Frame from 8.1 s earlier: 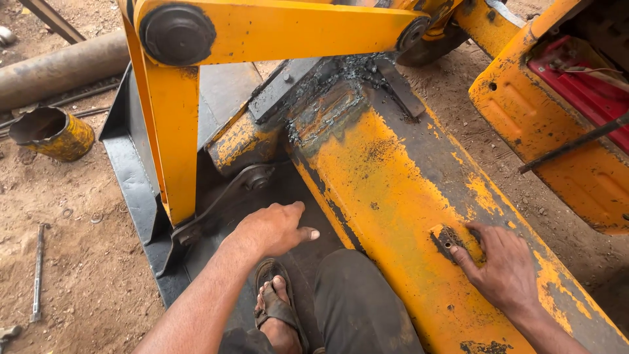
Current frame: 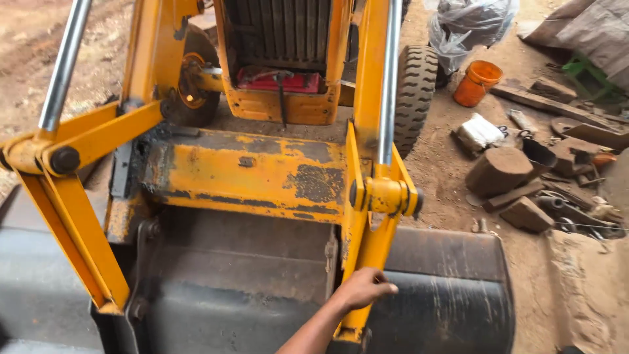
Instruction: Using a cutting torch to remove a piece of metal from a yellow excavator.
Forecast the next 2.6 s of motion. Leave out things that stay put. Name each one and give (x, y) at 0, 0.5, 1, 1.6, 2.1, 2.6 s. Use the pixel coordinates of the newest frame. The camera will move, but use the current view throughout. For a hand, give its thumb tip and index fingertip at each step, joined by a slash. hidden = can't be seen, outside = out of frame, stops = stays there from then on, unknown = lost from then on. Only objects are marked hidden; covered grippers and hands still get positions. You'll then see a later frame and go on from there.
blue-handled cutting torch with black hose: hidden hidden (398, 307) (359, 329) (283, 317) (194, 300)
left hand: (397, 294)/(387, 291) outside (379, 301)/(387, 326) (294, 194)/(305, 200) unknown

